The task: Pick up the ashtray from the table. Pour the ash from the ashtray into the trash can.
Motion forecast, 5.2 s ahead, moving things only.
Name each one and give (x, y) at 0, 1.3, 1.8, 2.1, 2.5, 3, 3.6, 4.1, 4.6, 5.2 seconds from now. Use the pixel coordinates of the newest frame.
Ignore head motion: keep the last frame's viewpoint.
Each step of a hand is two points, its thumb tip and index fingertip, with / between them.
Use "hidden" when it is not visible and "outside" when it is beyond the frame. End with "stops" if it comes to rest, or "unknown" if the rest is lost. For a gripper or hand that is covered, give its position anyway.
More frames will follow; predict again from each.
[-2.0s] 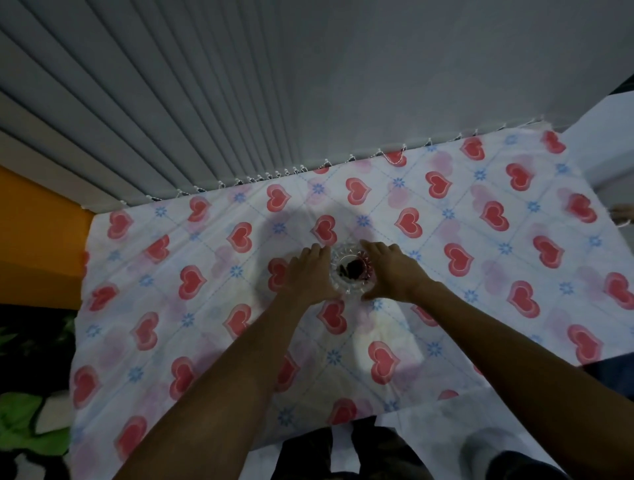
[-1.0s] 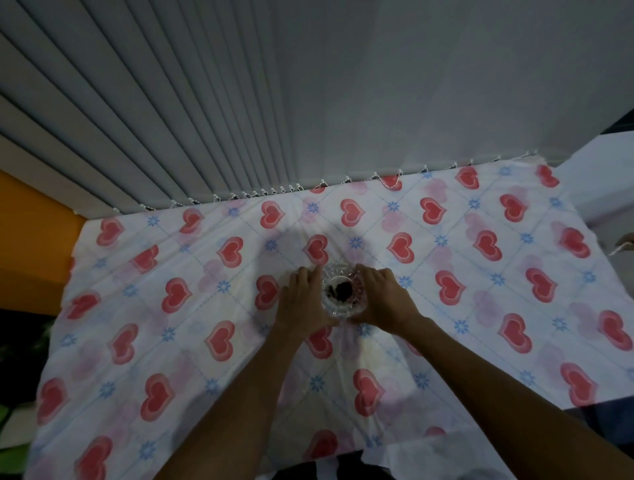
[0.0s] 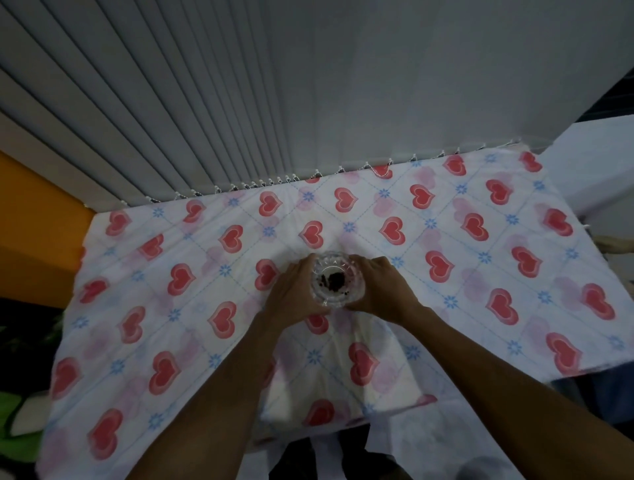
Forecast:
round clear cut-glass ashtray: (336, 280) outside outside outside outside outside outside outside outside outside
left hand: (337, 310)/(321, 258) outside outside outside outside outside outside outside outside outside
right hand: (333, 305)/(344, 260) outside outside outside outside outside outside outside outside outside

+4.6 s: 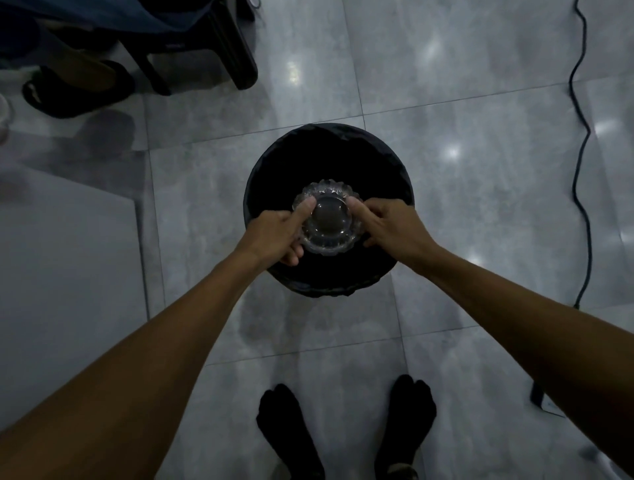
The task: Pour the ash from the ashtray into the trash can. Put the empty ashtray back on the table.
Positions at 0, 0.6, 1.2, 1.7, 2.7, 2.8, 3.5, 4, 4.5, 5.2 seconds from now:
round clear cut-glass ashtray: (329, 217) (325, 212) (312, 229) (309, 241) (324, 237) (324, 239) (339, 235) (345, 198) hidden hidden
left hand: (313, 197)/(300, 240) (314, 203)/(310, 237) (279, 191)/(259, 156) (276, 190)/(259, 154) (290, 238)/(311, 189) (301, 247)/(313, 193) (337, 297)/(313, 196) (340, 279)/(319, 139) unknown
right hand: (349, 199)/(359, 229) (306, 252)/(340, 173) (319, 269)/(306, 184) (333, 273)/(289, 196) (326, 281)/(322, 209) (330, 266)/(322, 227) (346, 239)/(354, 198) (356, 280)/(371, 136) unknown

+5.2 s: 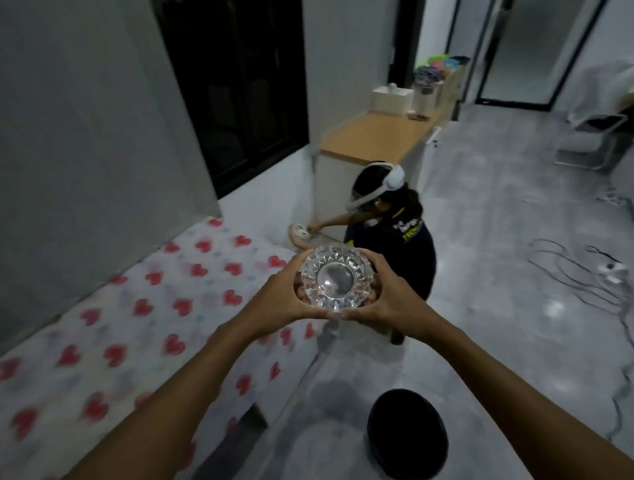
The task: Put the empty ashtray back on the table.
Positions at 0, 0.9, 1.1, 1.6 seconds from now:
round clear cut-glass ashtray: (337, 278) (10, 350) (14, 359) (77, 367)
left hand: (340, 315)/(324, 247) (31, 381)/outside (26, 399)/outside (89, 394)/(53, 377)
right hand: (342, 316)/(354, 251) (16, 379)/(20, 313) (24, 384)/(17, 332) (82, 380)/(77, 348)

